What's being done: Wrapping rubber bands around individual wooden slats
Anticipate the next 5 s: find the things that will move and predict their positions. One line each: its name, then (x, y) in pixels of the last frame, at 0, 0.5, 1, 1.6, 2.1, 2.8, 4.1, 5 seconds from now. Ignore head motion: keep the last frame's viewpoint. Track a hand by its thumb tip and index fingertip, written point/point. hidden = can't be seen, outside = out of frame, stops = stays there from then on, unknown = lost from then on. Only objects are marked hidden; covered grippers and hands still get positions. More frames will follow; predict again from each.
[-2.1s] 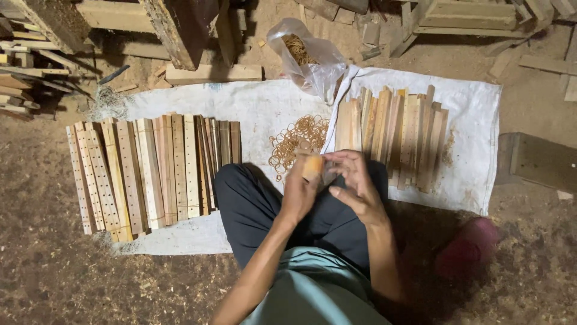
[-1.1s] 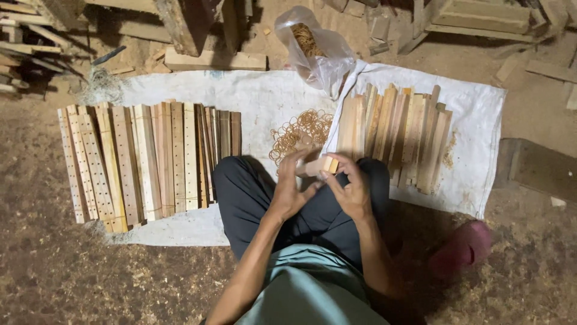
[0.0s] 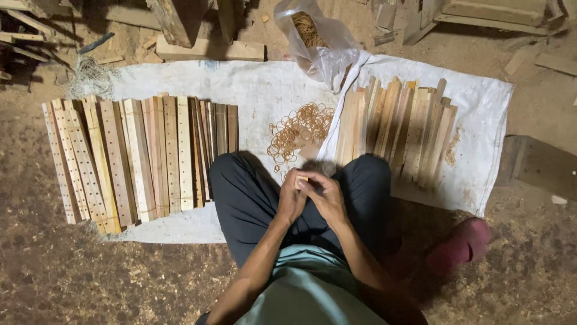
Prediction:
pinkish wooden slat bundle: (303, 183) (301, 188) (298, 192) (301, 183) (309, 175) (301, 175) (298, 172) (277, 152)
tan rubber band: hidden hidden (312, 134) (310, 140) (310, 180) (308, 192) (279, 164) hidden
left hand: (306, 182)/(308, 177) (309, 178)/(306, 169) (309, 175)/(304, 169) (308, 177)/(306, 168) (315, 185)/(318, 164) (312, 177)/(304, 168) (303, 171)/(292, 153) (212, 186)/(206, 183)
right hand: (298, 183)/(297, 175) (308, 145)/(309, 144) (307, 142)/(309, 136) (312, 139)/(310, 139) (310, 188)/(310, 189) (328, 214)/(336, 221) (308, 208)/(313, 180) (279, 159)/(292, 149)

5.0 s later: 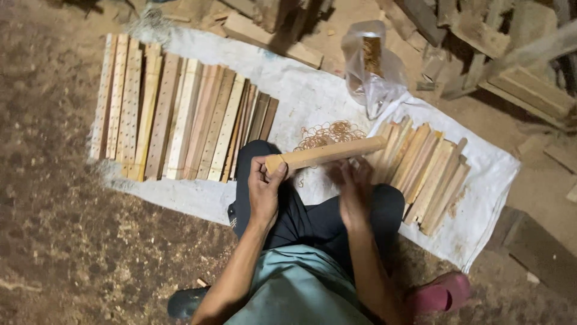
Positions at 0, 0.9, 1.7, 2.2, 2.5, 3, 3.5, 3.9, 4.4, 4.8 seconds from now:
pinkish wooden slat bundle: (326, 153) (193, 129) stops
pale drilled wooden slat pair: hidden hidden hidden hidden (453, 185) (453, 185) (457, 190) (443, 193) (442, 193) (439, 192)
left hand: (282, 166)/(274, 161) (144, 182)/(178, 176) (285, 153)/(294, 158) (416, 197)/(416, 199) (452, 221)/(435, 216) (452, 226)/(443, 220) (457, 228)/(446, 221) (447, 222)/(435, 218) (449, 221)/(442, 220) (449, 221)/(444, 223)
right hand: (345, 160)/(356, 155) (174, 134)/(189, 120) (326, 157)/(327, 151) (425, 206)/(428, 201) (444, 224)/(448, 226) (440, 224)/(450, 229) (433, 231)/(438, 235) (447, 228)/(444, 228) (437, 231)/(445, 229) (450, 232)/(454, 234)

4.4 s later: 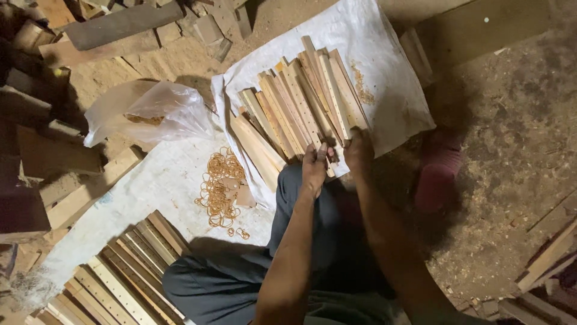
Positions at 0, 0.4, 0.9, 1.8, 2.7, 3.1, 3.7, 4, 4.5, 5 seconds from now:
pale drilled wooden slat pair: (307, 117) (308, 118) (270, 143) (178, 209) (224, 254) (219, 260) (227, 262) (236, 256) (237, 264) (243, 259)
left hand: (324, 144)/(325, 144) (322, 146)/(325, 147) (286, 179)/(283, 171) (207, 253)/(204, 237) (227, 267)/(213, 259) (214, 272)/(211, 269) (223, 263)/(225, 258) (232, 252)/(225, 250) (232, 254)/(227, 256) (240, 252)/(233, 250)
right hand: (346, 141)/(351, 130) (346, 139)/(351, 135) (305, 192)/(301, 177) (233, 268)/(222, 245) (198, 290)/(183, 289) (188, 300)/(174, 296) (204, 284)/(195, 280) (214, 219)/(212, 218) (228, 192)/(229, 191) (228, 191)/(227, 188)

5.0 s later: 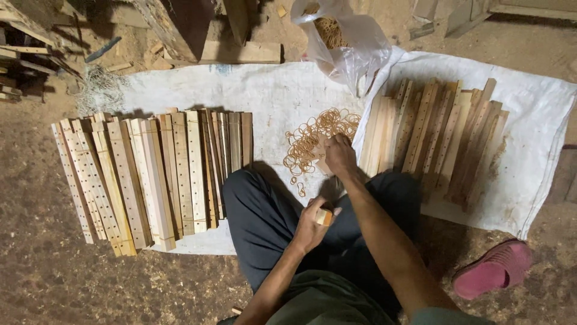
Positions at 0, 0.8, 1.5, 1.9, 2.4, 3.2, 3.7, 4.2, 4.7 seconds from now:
pale drilled wooden slat pair: (324, 217) (321, 203) (336, 229) (328, 218) (336, 223) (312, 219) (306, 214) (337, 212) (327, 207)
tan rubber band: (330, 139) (345, 204) (338, 232) (337, 239) (361, 250) (310, 218) (233, 203) hidden hidden
left hand: (338, 212)/(333, 205) (340, 204)/(335, 205) (344, 229)/(351, 213) (350, 225)/(342, 210) (350, 223)/(342, 216) (338, 216)/(330, 212) (242, 194)/(254, 196) (323, 219)/(320, 200) (331, 210)/(334, 194)
right hand: (326, 148)/(328, 145) (355, 202)/(345, 211) (333, 238)/(335, 225) (348, 253)/(353, 262) (351, 255)/(358, 212) (339, 252)/(359, 210) (372, 230)/(387, 207) (337, 225)/(351, 206) (317, 218)/(323, 201)

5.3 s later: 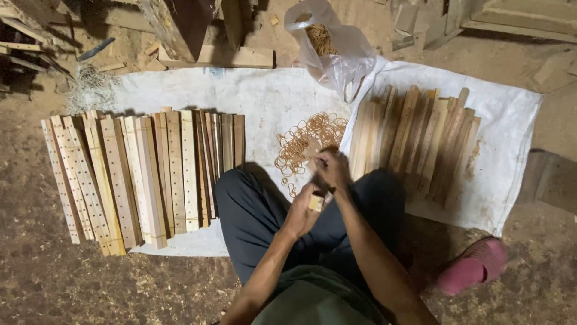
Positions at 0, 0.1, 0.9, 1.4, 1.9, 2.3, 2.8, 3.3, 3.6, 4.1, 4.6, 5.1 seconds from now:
pale drilled wooden slat pair: (316, 203) (318, 205) (320, 206) (313, 192) (318, 194) (321, 196) (319, 221) (314, 212) (315, 216) (332, 210) (285, 201) (189, 192)
tan rubber band: hidden hidden (316, 147) (328, 167) (317, 222) (312, 246) (330, 223) (336, 249) (331, 229) hidden hidden hidden
left hand: (330, 201)/(322, 194) (334, 200)/(326, 193) (331, 199)/(323, 198) (322, 200)/(316, 190) (325, 211)/(322, 193) (328, 217)/(324, 204) (335, 220)/(333, 217) (336, 234)/(331, 222) (332, 234)/(335, 216) (341, 244)/(331, 224) (292, 214)/(283, 192) (165, 215)/(173, 201)
right hand: (314, 161)/(319, 157) (311, 155)/(313, 152) (315, 146)/(314, 142) (329, 164)/(330, 161) (322, 229)/(322, 229) (315, 261)/(319, 260) (392, 240)/(380, 251) (320, 254)/(334, 216) (321, 250)/(326, 223) (332, 238)/(335, 211) (280, 232)/(284, 205) (226, 234)/(227, 216)

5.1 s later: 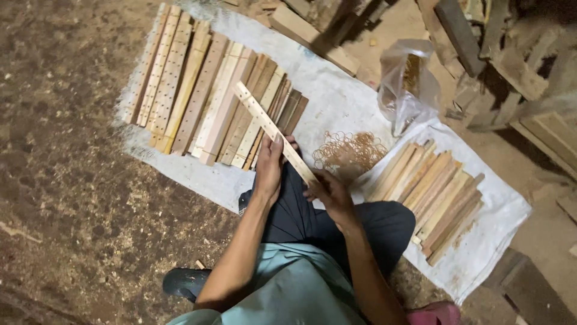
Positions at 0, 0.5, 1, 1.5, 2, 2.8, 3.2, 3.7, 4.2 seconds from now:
pale drilled wooden slat pair: (277, 135) (233, 91) (225, 96) (225, 93) (230, 98) stops
drilled wooden slat with yellow tip: hidden hidden hidden hidden hidden (460, 198) (460, 198) (466, 214) (446, 207)
left hand: (278, 137)/(280, 131) (235, 130)/(220, 108) (215, 127)/(201, 107) (198, 114)/(195, 108) (271, 126)/(272, 123) (438, 230)/(443, 226) (458, 244)/(450, 234) (457, 242)/(447, 234) (447, 236)/(439, 231)
right hand: (309, 182)/(309, 169) (231, 156)/(233, 130) (214, 145)/(213, 115) (212, 144)/(211, 116) (271, 142)/(268, 126) (436, 225)/(443, 220) (446, 243)/(460, 246) (443, 250)/(448, 249) (443, 249)/(457, 250)

